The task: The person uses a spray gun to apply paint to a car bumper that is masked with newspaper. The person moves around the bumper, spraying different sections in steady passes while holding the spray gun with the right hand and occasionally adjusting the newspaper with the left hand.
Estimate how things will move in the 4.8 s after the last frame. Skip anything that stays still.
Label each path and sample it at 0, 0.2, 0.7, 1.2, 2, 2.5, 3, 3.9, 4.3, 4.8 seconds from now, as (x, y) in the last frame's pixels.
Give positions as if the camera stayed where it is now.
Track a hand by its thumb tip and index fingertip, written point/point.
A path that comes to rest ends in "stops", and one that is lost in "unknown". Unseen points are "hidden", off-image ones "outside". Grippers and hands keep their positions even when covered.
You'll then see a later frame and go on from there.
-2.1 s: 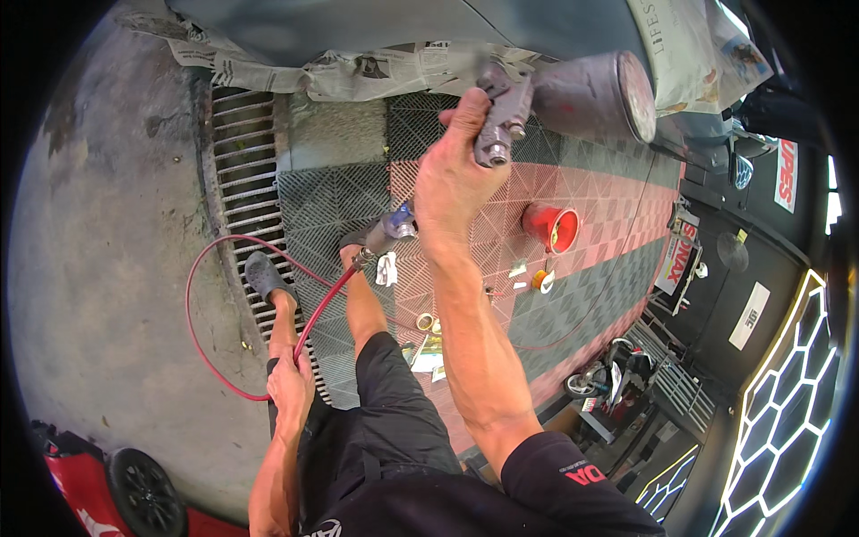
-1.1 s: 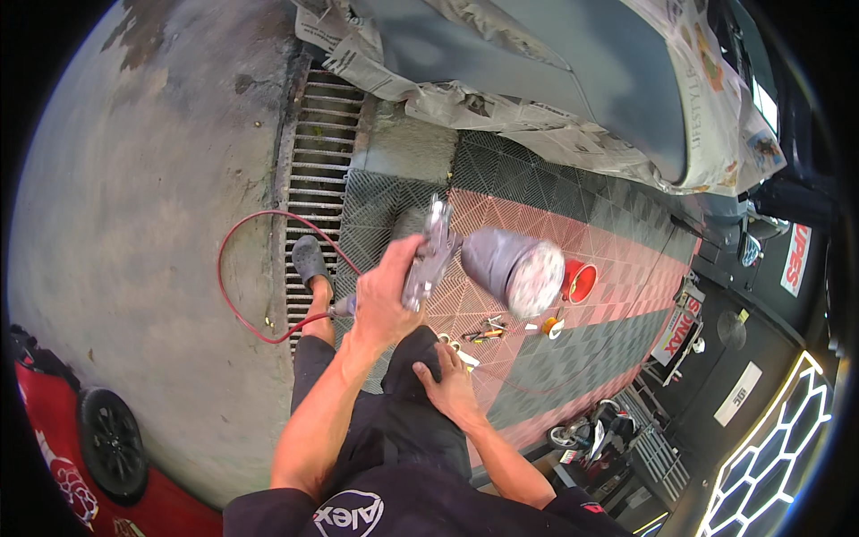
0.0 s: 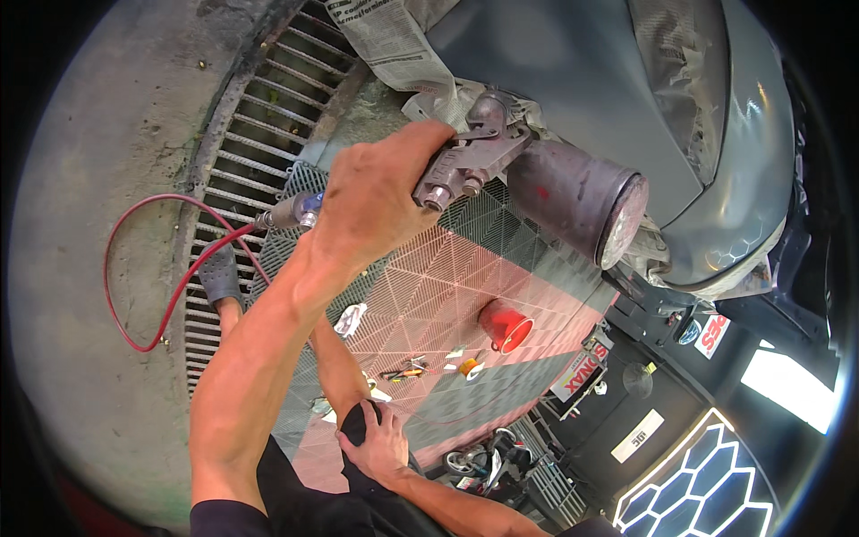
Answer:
metal spray gun with paint cup: (489, 152) (482, 151) (477, 145) (473, 150) (451, 159) (406, 91) (405, 78) (506, 207) (508, 212) (529, 245)
red air hose: (109, 289) (115, 265) (122, 252) (122, 252) (116, 256) (112, 258) (108, 248) (136, 235) (165, 237) (189, 245)
left hand: (443, 189)/(454, 133) (449, 184)/(452, 132) (453, 182)/(452, 131) (449, 186)/(443, 143) (425, 186)/(427, 136) (389, 111)/(380, 81) (377, 95)/(376, 62) (464, 226)/(485, 181) (472, 235)/(493, 191) (494, 259)/(515, 220)

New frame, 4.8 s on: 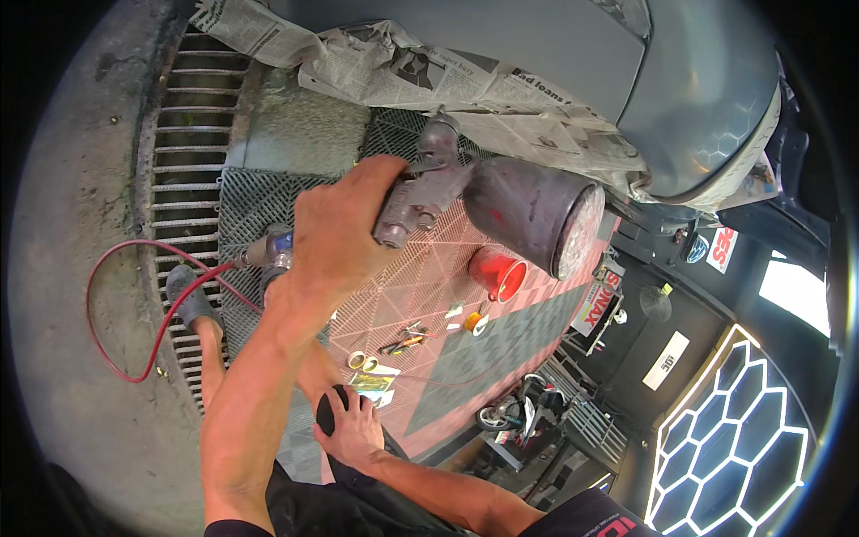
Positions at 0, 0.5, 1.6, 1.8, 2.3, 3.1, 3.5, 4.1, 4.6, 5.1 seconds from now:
metal spray gun with paint cup: (432, 191) (452, 214) (432, 208) (471, 222) (490, 236) (609, 278) (600, 226) (650, 240) (633, 115) (667, 166)
red air hose: (89, 306) (95, 310) (113, 299) (117, 300) (111, 304) (97, 431) hidden hidden hidden hidden
left hand: (396, 219)/(402, 167) (413, 239)/(424, 190) (410, 250)/(413, 191) (443, 255)/(453, 198) (458, 269)/(470, 217) (566, 304)/(597, 255) (559, 272)/(596, 200) (606, 273)/(642, 218) (645, 182)/(595, 122) (625, 229)/(640, 155)
right hand: (318, 427)/(331, 388) (318, 426)/(331, 386) (315, 421)/(329, 382) (315, 420)/(329, 381) (316, 417)/(330, 378) (312, 405)/(327, 369) (312, 402)/(328, 367) (309, 399)/(324, 363) (311, 395)/(328, 358) (315, 391)/(331, 353)

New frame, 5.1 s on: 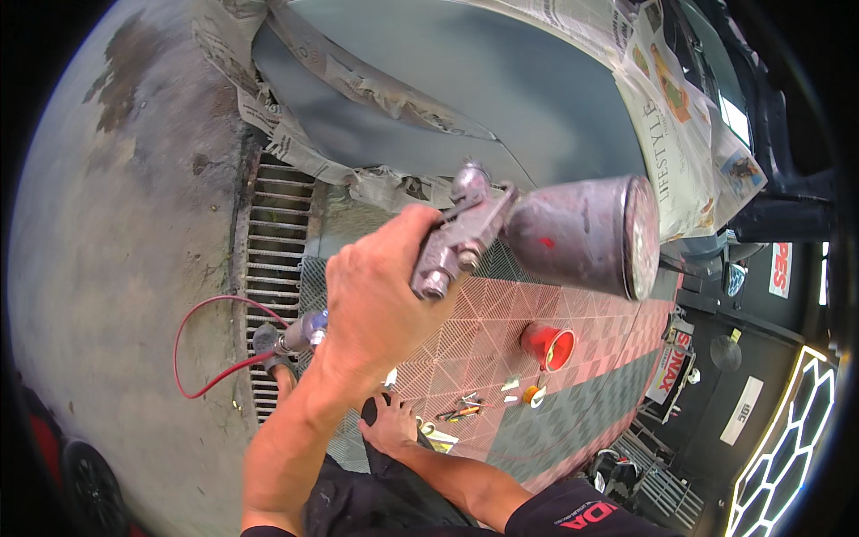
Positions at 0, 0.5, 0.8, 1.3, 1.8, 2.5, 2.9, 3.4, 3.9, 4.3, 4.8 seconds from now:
metal spray gun with paint cup: (472, 226) (413, 196) (396, 176) (395, 188) (378, 194) (340, 191) (272, 116) (254, 96) (324, 116) (324, 52) (319, 13)
red air hose: (176, 349) (168, 355) (151, 363) (145, 365) (153, 360) (108, 309) (75, 271) (59, 244) (53, 246) (191, 242) (123, 296)
left hand: (456, 265)/(440, 230) (426, 208)/(391, 203) (405, 207)/(372, 194) (401, 204)/(369, 194) (388, 211)/(362, 198) (332, 211)/(315, 177) (266, 135)/(252, 127) (249, 110)/(242, 111) (317, 134)/(295, 129) (330, 61)/(294, 102) (327, 32)/(293, 72)
right hand: (362, 421)/(379, 396) (362, 421)/(380, 395) (364, 419)/(382, 392) (363, 417)/(381, 391) (362, 414)/(379, 387) (335, 401)/(358, 377) (316, 408)/(341, 384) (310, 404)/(337, 383) (308, 405)/(334, 388) (308, 402)/(333, 387) (303, 403)/(326, 390)

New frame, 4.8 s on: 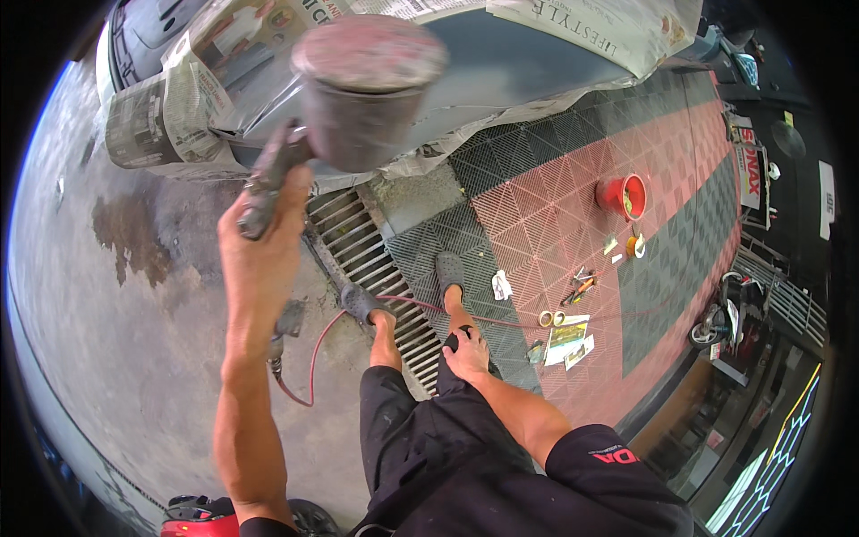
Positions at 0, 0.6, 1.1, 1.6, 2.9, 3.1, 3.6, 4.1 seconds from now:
metal spray gun with paint cup: (282, 158) (416, 160) (463, 171) (525, 165) (366, 217) (370, 208) (341, 206) (322, 198)
red air hose: (314, 356) (430, 304) (350, 349) (378, 343) (305, 375) (287, 372) (273, 356) (266, 355)
left hand: (302, 172)/(301, 192) (422, 174)/(392, 182) (469, 187)/(438, 186) (529, 183)/(499, 175) (376, 226)/(357, 221) (375, 221)/(362, 220) (346, 225)/(330, 219) (328, 213)/(315, 212)
right hand: (445, 349)/(456, 330) (457, 347)/(467, 327) (465, 341)/(474, 321) (478, 336)/(485, 317) (476, 339)/(480, 307) (470, 344)/(477, 312) (465, 351)/(475, 321) (463, 352)/(474, 323)

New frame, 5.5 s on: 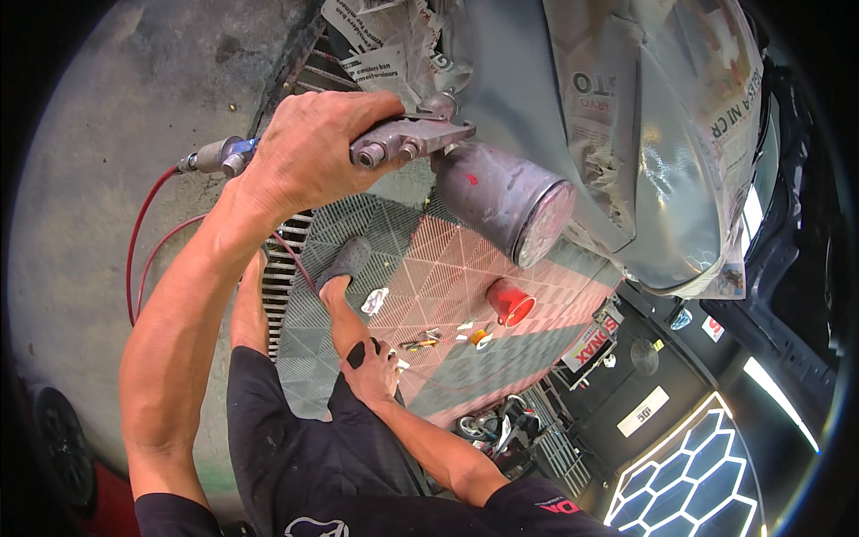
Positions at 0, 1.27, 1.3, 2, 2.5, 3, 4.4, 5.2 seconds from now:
metal spray gun with paint cup: (423, 137) (410, 168) (409, 168) (423, 213) (269, 338) hidden hidden hidden
red air hose: (132, 275) (154, 278) (153, 278) (170, 286) (64, 399) hidden hidden hidden
left hand: (395, 151)/(393, 118) (381, 177)/(387, 146) (382, 176)/(387, 146) (391, 233)/(408, 186) (289, 371)/(200, 329) unknown
right hand: (344, 364)/(370, 340) (347, 371)/(371, 346) (347, 370)/(371, 346) (347, 363)/(372, 341) (344, 318)/(359, 282) (276, 241)/(314, 224) unknown

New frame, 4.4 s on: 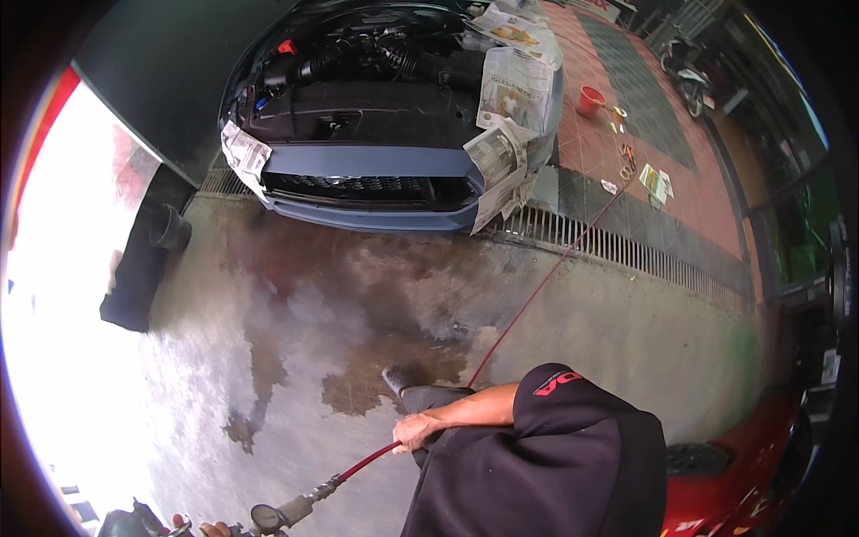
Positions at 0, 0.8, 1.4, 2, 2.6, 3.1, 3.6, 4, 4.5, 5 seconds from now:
metal spray gun with paint cup: (168, 528) (170, 451) (106, 400) (124, 312) (195, 227) (225, 188) (223, 183) (226, 185) (221, 178) (220, 175)
red air hose: (507, 332) (439, 386) (348, 406) (302, 333) (211, 233) (223, 194) (222, 189) (225, 189) (218, 186) (216, 183)
left hand: outside/(159, 522) (103, 419)/(108, 413) (106, 402)/(115, 398) (128, 306)/(136, 317) (182, 238)/(190, 225) (182, 307)/(184, 297) stops
right hand: (394, 453)/(407, 448) (295, 467)/(308, 469) (254, 465)/(263, 462) (210, 378)/(217, 374) (186, 245)/(196, 237) (215, 187)/(227, 195) (216, 181)/(222, 190) (218, 181)/(229, 188) (214, 176)/(221, 185) (214, 174)/(218, 182)

